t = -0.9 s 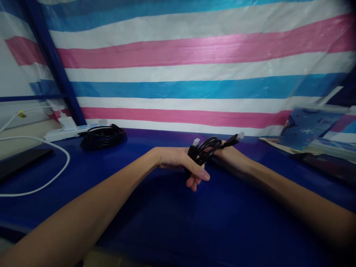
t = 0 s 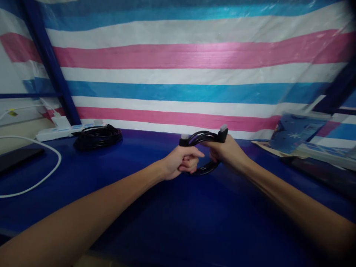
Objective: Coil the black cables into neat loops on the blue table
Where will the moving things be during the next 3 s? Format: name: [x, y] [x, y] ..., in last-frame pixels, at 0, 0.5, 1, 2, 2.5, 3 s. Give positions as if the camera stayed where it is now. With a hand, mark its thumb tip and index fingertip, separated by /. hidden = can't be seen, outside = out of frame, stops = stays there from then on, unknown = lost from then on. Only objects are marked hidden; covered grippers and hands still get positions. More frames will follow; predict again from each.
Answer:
coiled black HDMI cable: [202, 152] [210, 156] [208, 153] [194, 146] [197, 151] [194, 152]
left hand: [207, 157]/[184, 159] [208, 143]/[211, 152] [215, 161]/[198, 162] [188, 141]/[190, 145] [204, 145]/[193, 153] [197, 139]/[185, 145]
right hand: [198, 143]/[212, 152] [206, 139]/[221, 150] [200, 147]/[220, 153] [192, 143]/[208, 153] [197, 144]/[211, 154] [194, 145]/[210, 154]

